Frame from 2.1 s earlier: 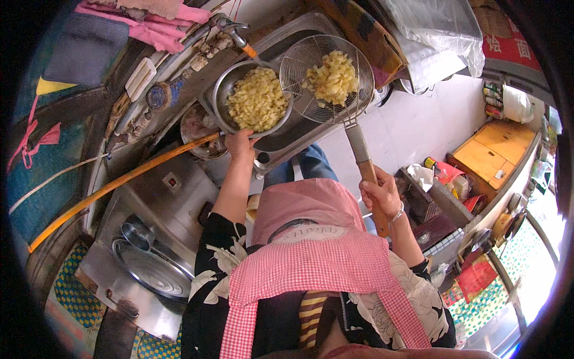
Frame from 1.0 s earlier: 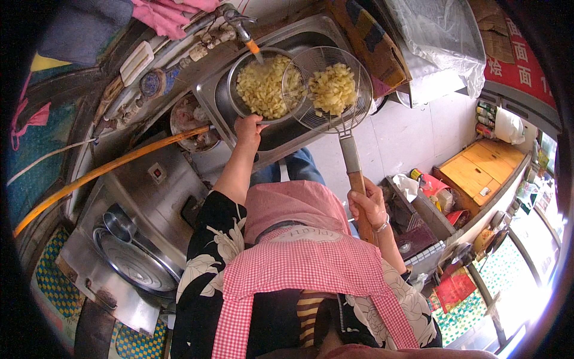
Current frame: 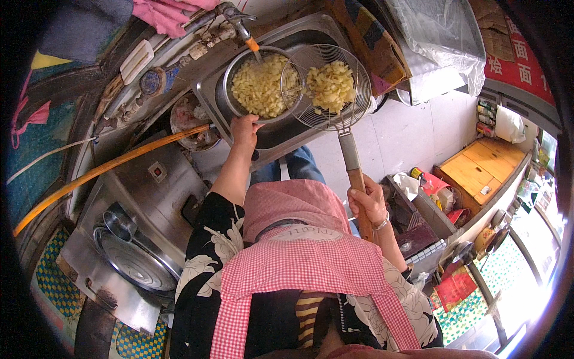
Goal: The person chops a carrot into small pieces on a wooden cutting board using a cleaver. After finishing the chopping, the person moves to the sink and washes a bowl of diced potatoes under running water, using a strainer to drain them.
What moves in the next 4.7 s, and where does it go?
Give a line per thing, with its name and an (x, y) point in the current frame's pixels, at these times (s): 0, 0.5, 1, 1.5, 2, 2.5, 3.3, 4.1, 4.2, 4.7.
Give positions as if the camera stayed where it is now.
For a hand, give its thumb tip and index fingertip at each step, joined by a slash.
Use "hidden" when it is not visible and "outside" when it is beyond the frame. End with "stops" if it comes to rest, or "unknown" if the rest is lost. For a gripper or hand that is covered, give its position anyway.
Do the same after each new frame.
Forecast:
steel bowl of diced potatoes: (262, 84) (261, 86) (261, 87) (239, 107) (229, 99) (217, 82) (215, 104) (263, 84) stops
wire strainer with wooden handle: (328, 93) (328, 94) (330, 93) (326, 83) (277, 102) (277, 106) (317, 101) (325, 108) stops
left hand: (255, 114)/(249, 110) (253, 115)/(247, 110) (252, 117)/(250, 114) (231, 143)/(224, 134) (221, 140)/(207, 125) (207, 124)/(187, 110) (215, 142)/(202, 135) (261, 113)/(256, 112) (260, 113)/(255, 112) (260, 114)/(250, 109)
right hand: (352, 192)/(348, 181) (351, 192)/(347, 181) (352, 191)/(348, 181) (347, 179)/(344, 167) (317, 180)/(312, 171) (314, 182)/(310, 175) (347, 190)/(343, 182) (351, 199)/(346, 183) stops

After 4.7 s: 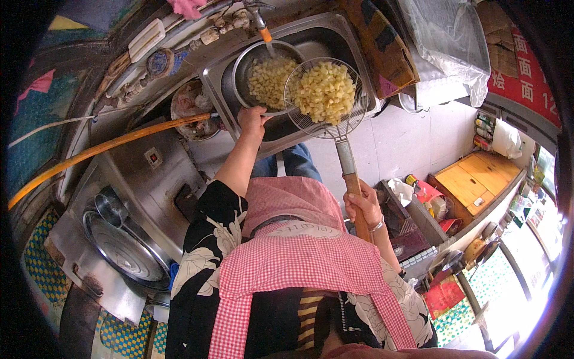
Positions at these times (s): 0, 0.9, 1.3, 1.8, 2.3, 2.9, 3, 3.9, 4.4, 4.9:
steel bowl of diced potatoes: (269, 78) (263, 80) (258, 83) (233, 93) (243, 76) (244, 67) (242, 64) (270, 93) (272, 86) (274, 84)
wire strainer with wooden handle: (328, 104) (330, 104) (330, 103) (323, 93) (288, 97) (287, 98) (288, 99) (303, 88) (275, 105) (333, 78)
left hand: (263, 107)/(253, 101) (257, 109)/(253, 107) (251, 112)/(247, 111) (228, 131)/(219, 122) (232, 118)/(217, 104) (222, 101)/(213, 91) (225, 101)/(215, 95) (259, 124)/(251, 117) (262, 117)/(257, 112) (266, 107)/(258, 104)
right hand: (350, 196)/(344, 178) (350, 194)/(344, 182) (350, 194)/(344, 179) (344, 184)/(339, 170) (320, 181)/(315, 172) (320, 179)/(315, 170) (321, 180)/(315, 170) (332, 184)/(335, 161) (334, 172)/(333, 152) (333, 155)/(341, 138)

